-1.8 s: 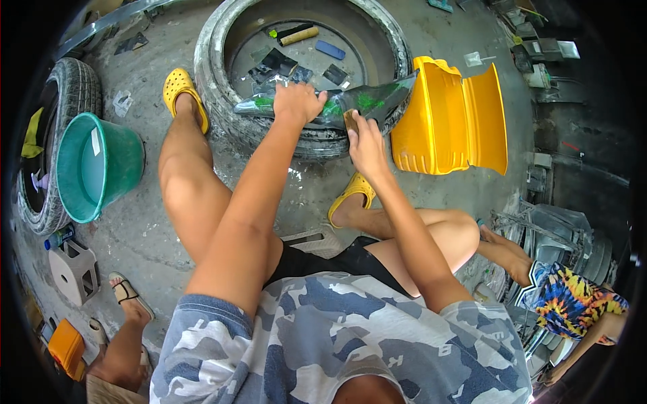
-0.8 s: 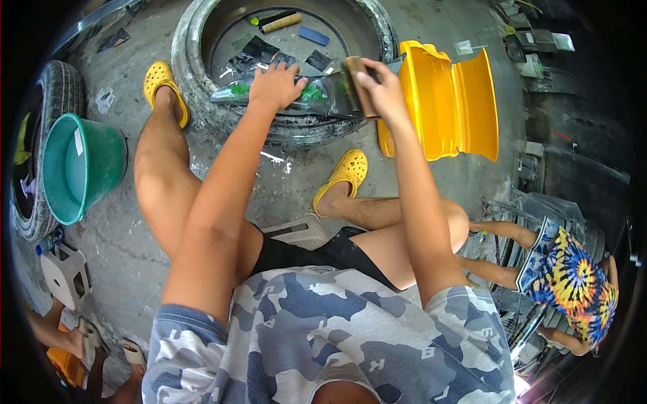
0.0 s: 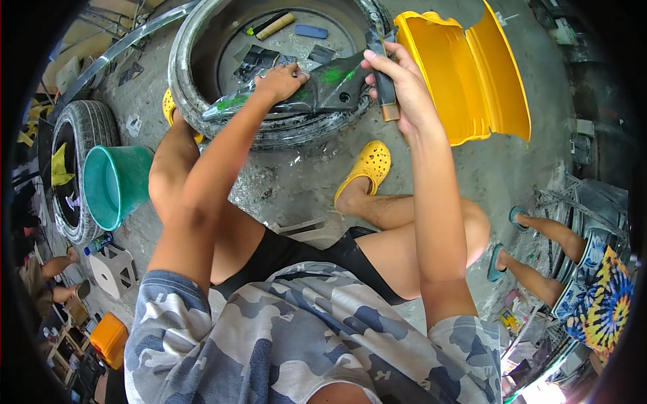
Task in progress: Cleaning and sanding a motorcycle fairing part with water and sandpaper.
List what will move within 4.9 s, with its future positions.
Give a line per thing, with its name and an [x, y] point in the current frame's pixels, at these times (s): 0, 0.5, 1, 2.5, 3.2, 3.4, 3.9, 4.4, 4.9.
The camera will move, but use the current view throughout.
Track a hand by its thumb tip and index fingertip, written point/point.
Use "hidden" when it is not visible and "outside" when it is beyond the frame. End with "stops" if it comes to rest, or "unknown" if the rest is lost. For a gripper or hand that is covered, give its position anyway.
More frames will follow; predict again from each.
black and green motorcycle fairing: [318, 89] [321, 90] [313, 49] [306, 47] [324, 99] [304, 107] [295, 106] stops
wooden sanding block: [386, 89] [381, 81] [436, 59] [388, 76] [359, 105] [346, 96] [349, 50] [313, 46] [295, 51]
black sandpaper sheet: [382, 75] [374, 61] [440, 41] [392, 58] [356, 91] [342, 83] [335, 60] [295, 45] [260, 64]
left hand: [311, 79]/[296, 72] [313, 82]/[303, 67] [293, 34]/[293, 28] [296, 27]/[302, 32] [326, 83]/[320, 86] [316, 85]/[307, 84] [340, 79]/[331, 56] [277, 59]/[284, 49] [249, 74]/[249, 64]
right hand: [367, 56]/[374, 48] [364, 39]/[364, 32] [443, 29]/[438, 14] [397, 45]/[391, 31] [352, 77]/[352, 67] [349, 67]/[343, 62] [341, 46]/[353, 41] [314, 30]/[316, 22] [296, 39]/[303, 28]

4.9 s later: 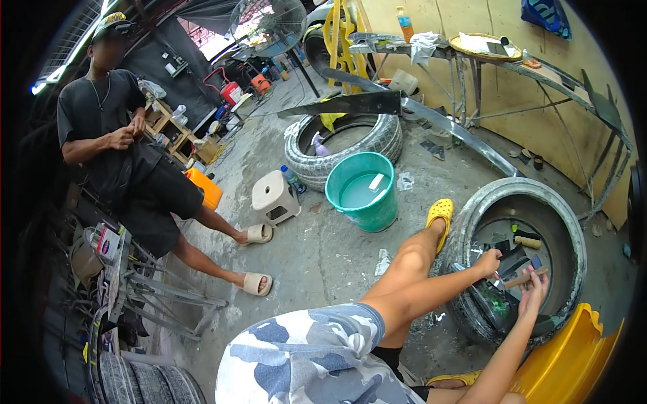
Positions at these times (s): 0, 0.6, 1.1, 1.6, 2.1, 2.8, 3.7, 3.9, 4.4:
wooden sanding block: [526, 278] [517, 265] [508, 266] [509, 263] [530, 274] [531, 297] [541, 312] [534, 323] [525, 329]
black sandpaper sheet: [505, 263] [517, 234] [513, 251] [518, 239] [525, 239] [526, 290] [536, 292] [537, 302] [537, 313]
left hand: [497, 261]/[501, 254] [511, 241]/[511, 229] [508, 270]/[508, 242] [516, 249]/[516, 243] [527, 223]/[525, 224] [526, 292]/[532, 285] [540, 289]/[541, 285] [542, 297]/[546, 292] [542, 304]/[551, 290]
right hand: [534, 272]/[541, 268] [528, 250]/[534, 245] [520, 250]/[523, 239] [526, 240]/[521, 231] [539, 260]/[544, 246] [528, 298]/[538, 285] [552, 303]/[562, 299] [554, 307]/[561, 295] [552, 306]/[546, 296]

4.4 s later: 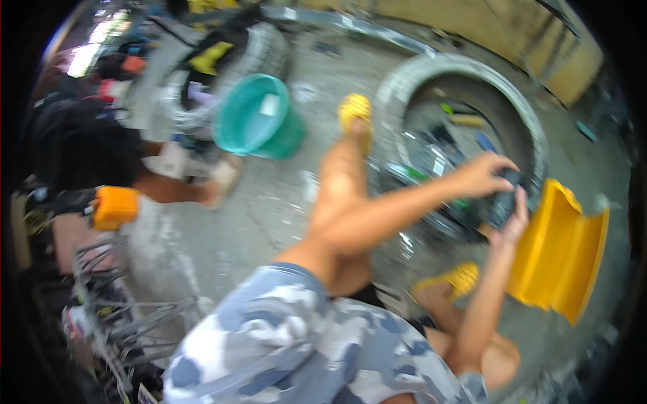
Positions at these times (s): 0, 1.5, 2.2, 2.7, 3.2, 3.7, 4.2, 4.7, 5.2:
black and green motorcycle fairing: [463, 210] [463, 210] [463, 198] [461, 197] [460, 198] [462, 197] [458, 197] stops
wooden sanding block: [495, 217] [505, 224] [481, 198] [476, 229] [479, 212] [483, 219] [472, 238] [484, 217] [531, 269]
black sandpaper sheet: [504, 199] [508, 210] [479, 193] [475, 219] [477, 203] [482, 206] [472, 232] [480, 210] [531, 265]
left hand: [510, 190]/[515, 171] [476, 185]/[471, 158] [453, 218]/[458, 183] [452, 222]/[459, 186] [452, 220]/[459, 187] [454, 219]/[462, 183] [452, 221]/[458, 184] [459, 223]/[460, 183] [466, 195]/[452, 172]
right hand: [520, 189]/[509, 178] [509, 197]/[521, 189] [478, 195]/[484, 187] [476, 217]/[480, 210] [480, 204]/[483, 197] [480, 204]/[483, 200] [475, 219]/[479, 213] [480, 195]/[485, 190] [532, 251]/[531, 254]

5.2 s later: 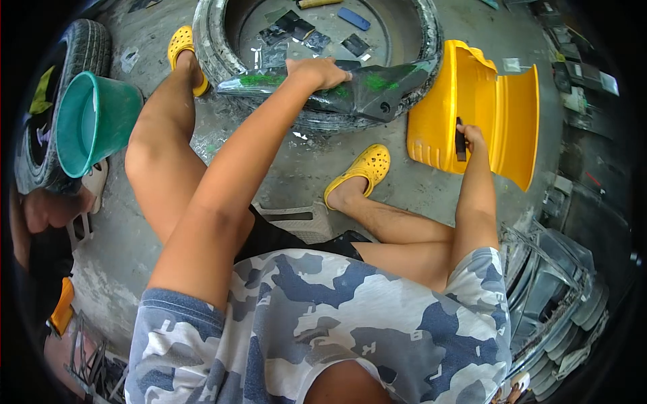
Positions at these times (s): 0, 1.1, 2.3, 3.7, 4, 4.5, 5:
black and green motorcycle fairing: [339, 91] [344, 92] [349, 86] [355, 83] [357, 84] [357, 84] [360, 78]
wooden sanding block: [461, 141] [409, 87] [491, 124] [418, 84] [422, 89] [421, 89] [414, 86]
black sandpaper sheet: [460, 137] [398, 83] [487, 122] [411, 81] [416, 86] [415, 86] [409, 81]
left hand: [352, 82]/[327, 60] [363, 98]/[349, 66] [347, 119]/[364, 65] [390, 86]/[376, 61] [342, 74]/[318, 48] [373, 104]/[365, 74] [361, 65]/[347, 62]
right hand: [456, 124]/[457, 126] [390, 82]/[395, 78] [490, 103]/[487, 104] [399, 75]/[400, 79] [405, 75]/[403, 77] [406, 72]/[402, 76] [401, 67]/[399, 73]

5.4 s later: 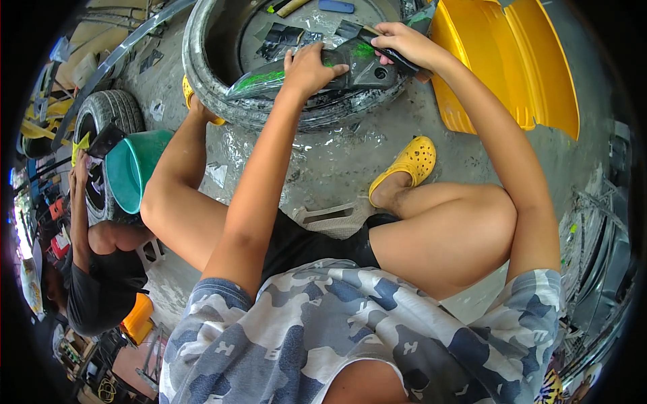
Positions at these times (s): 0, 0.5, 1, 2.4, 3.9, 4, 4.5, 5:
black and green motorcycle fairing: [339, 69] [338, 68] [338, 68] [342, 67] [293, 49] [298, 87] [303, 80] [300, 90]
wooden sanding block: [398, 57] [394, 53] [397, 54] [398, 55] [367, 72] [376, 77] [372, 77] [366, 84]
black sandpaper sheet: [390, 52] [386, 49] [389, 49] [390, 50] [374, 82] [384, 89] [376, 86] [370, 93]
left hand: [344, 63]/[323, 45] [339, 54]/[316, 46] [343, 59]/[318, 49] [345, 62]/[319, 47] [314, 101]/[286, 64] [327, 104]/[301, 67] [318, 92]/[306, 69] [323, 104]/[303, 74]
right hand: [372, 42]/[375, 46] [369, 42]/[370, 44] [370, 41]/[369, 42] [375, 43]/[374, 42] [350, 67]/[337, 51] [359, 67]/[344, 52] [358, 72]/[345, 60] [347, 78]/[338, 67]

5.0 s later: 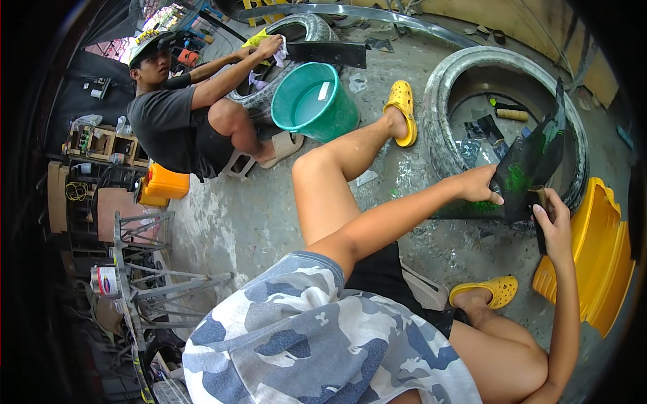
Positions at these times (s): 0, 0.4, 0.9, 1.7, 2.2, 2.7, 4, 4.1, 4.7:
black and green motorcycle fairing: [511, 188] [506, 192] [500, 193] [498, 189] [507, 183] [503, 195] [499, 199] stops
wooden sanding block: [541, 217] [535, 212] [531, 208] [527, 200] [531, 201] [532, 210] [537, 234] stops
black sandpaper sheet: [539, 224] [533, 220] [528, 216] [522, 202] [526, 202] [527, 207] [534, 234] stops
left hand: [502, 206]/[501, 175] [495, 211]/[496, 177] [494, 211]/[488, 179] [495, 214]/[483, 178] [504, 200]/[487, 169] [493, 218]/[502, 182] [475, 227]/[498, 189] [476, 226]/[498, 196] [482, 223]/[497, 207]
right hand: [536, 205]/[535, 195] [530, 205]/[529, 193] [525, 207]/[528, 197] [525, 201]/[526, 189] [528, 205]/[530, 189] [530, 213]/[534, 199] [526, 227]/[529, 212] stops

